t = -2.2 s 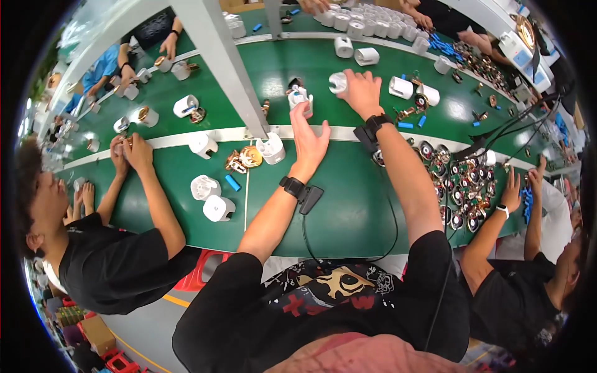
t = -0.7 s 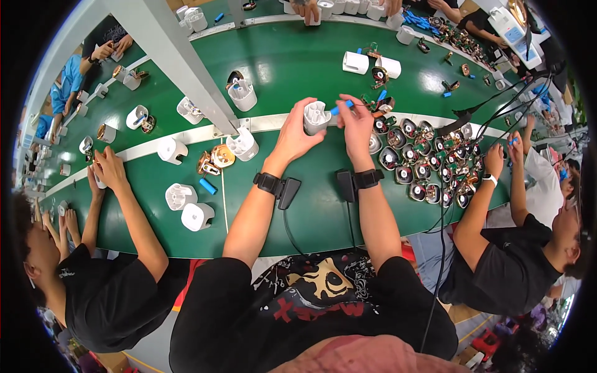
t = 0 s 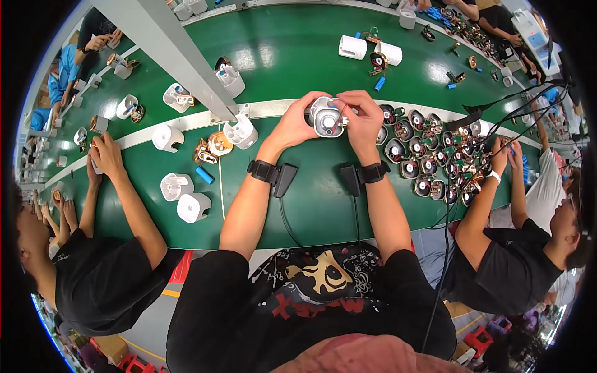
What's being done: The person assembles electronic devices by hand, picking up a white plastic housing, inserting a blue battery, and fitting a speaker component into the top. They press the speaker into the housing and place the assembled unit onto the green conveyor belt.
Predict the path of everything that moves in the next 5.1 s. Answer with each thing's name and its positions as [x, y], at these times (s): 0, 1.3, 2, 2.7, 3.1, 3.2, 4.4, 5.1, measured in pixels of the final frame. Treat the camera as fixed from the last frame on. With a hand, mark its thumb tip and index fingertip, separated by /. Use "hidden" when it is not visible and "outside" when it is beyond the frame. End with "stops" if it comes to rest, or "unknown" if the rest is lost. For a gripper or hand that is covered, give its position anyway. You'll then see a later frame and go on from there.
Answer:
white plastic housing: [324, 114] [323, 115] [334, 114] [305, 86] [177, 90] stops
speaker assembly with blue battery: [328, 121] [330, 111] [326, 89] [315, 76] [175, 89] stops
white plastic housing: [352, 48] [352, 48] [352, 48] [352, 48] [352, 48] [352, 48] [340, 105] [325, 118]
speaker assembly with blue battery: [378, 62] [378, 62] [378, 62] [378, 62] [338, 64] [338, 72] [411, 102] [380, 89]
left hand: [330, 131]/[331, 99] [324, 133]/[330, 101] [323, 131]/[326, 104] [311, 109]/[303, 83] [288, 83]/[262, 65] [292, 82]/[269, 62] [316, 119]/[322, 108] [321, 136]/[310, 105]
right hand: [335, 101]/[338, 94] [328, 105]/[332, 102] [325, 102]/[327, 91] [337, 90]/[343, 82] [328, 71]/[323, 72] [335, 71]/[323, 71] [349, 98]/[347, 87] [340, 107]/[336, 94]

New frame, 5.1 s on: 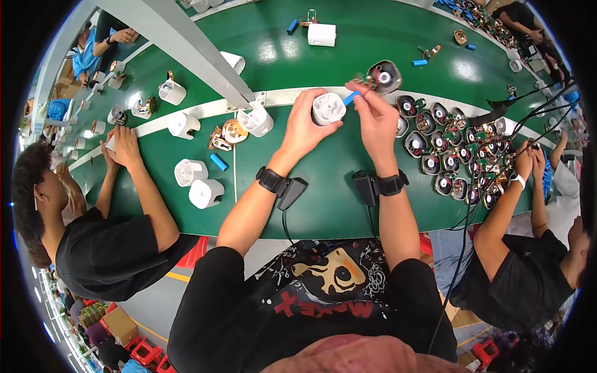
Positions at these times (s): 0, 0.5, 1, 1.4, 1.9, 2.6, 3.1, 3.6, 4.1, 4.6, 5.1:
white plastic housing: [327, 108] [329, 110] [326, 109] [320, 78] [244, 73] stops
speaker assembly with blue battery: [383, 76] [353, 78] [343, 81] [356, 73] [259, 65] stops
white plastic housing: [255, 119] [255, 119] [255, 119] [255, 119] [255, 119] [255, 119] [326, 116] [334, 113] [331, 111] [333, 109] [296, 54]
speaker assembly with blue battery: [430, 52] [430, 52] [430, 52] [430, 52] [410, 45] [379, 104] [383, 105] [365, 101] [359, 97] [366, 98] [321, 52]
left hand: [337, 125]/[326, 92] [341, 125]/[329, 95] [340, 124]/[327, 94] [328, 93]/[307, 69] [307, 90]/[277, 72] [276, 114]/[261, 94] [337, 130]/[322, 91] [344, 133]/[336, 95] [342, 131]/[334, 97] [340, 122]/[329, 90] [305, 69]/[281, 49]
right hand: [356, 95]/[353, 80] [346, 104]/[341, 92] [336, 101]/[337, 87] [349, 95]/[351, 85] [385, 52]/[395, 51] [371, 88]/[357, 76] [350, 92]/[350, 81] [342, 103]/[340, 95] [342, 97]/[342, 87] [336, 95]/[332, 88] [324, 116]/[322, 113]

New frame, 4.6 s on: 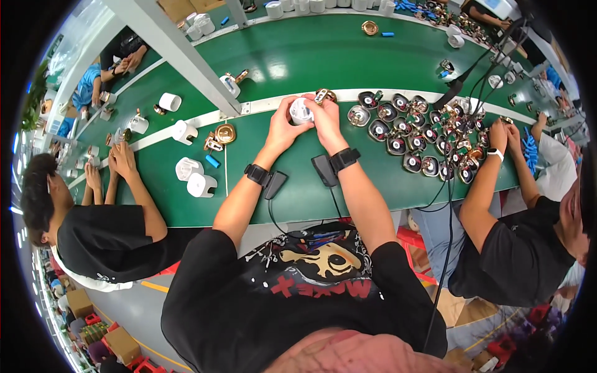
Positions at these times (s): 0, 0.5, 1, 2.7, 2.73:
white plastic housing: [301, 111] [271, 73] [243, 79] stops
speaker assembly with blue battery: [325, 96] [290, 69] [259, 74] stops
white plastic housing: [201, 186] [201, 186] hidden [296, 111] [295, 110]
speaker assembly with blue battery: [213, 143] [213, 143] [213, 143] [343, 90] [345, 90]
left hand: [312, 124]/[300, 99] [281, 85]/[259, 71] [219, 170]/[205, 156] [298, 123]/[288, 93] [300, 121]/[287, 93]
right hand: [306, 102]/[303, 98] [298, 121]/[296, 118] [296, 127]/[296, 126] [314, 97]/[312, 90] [315, 97]/[314, 88]

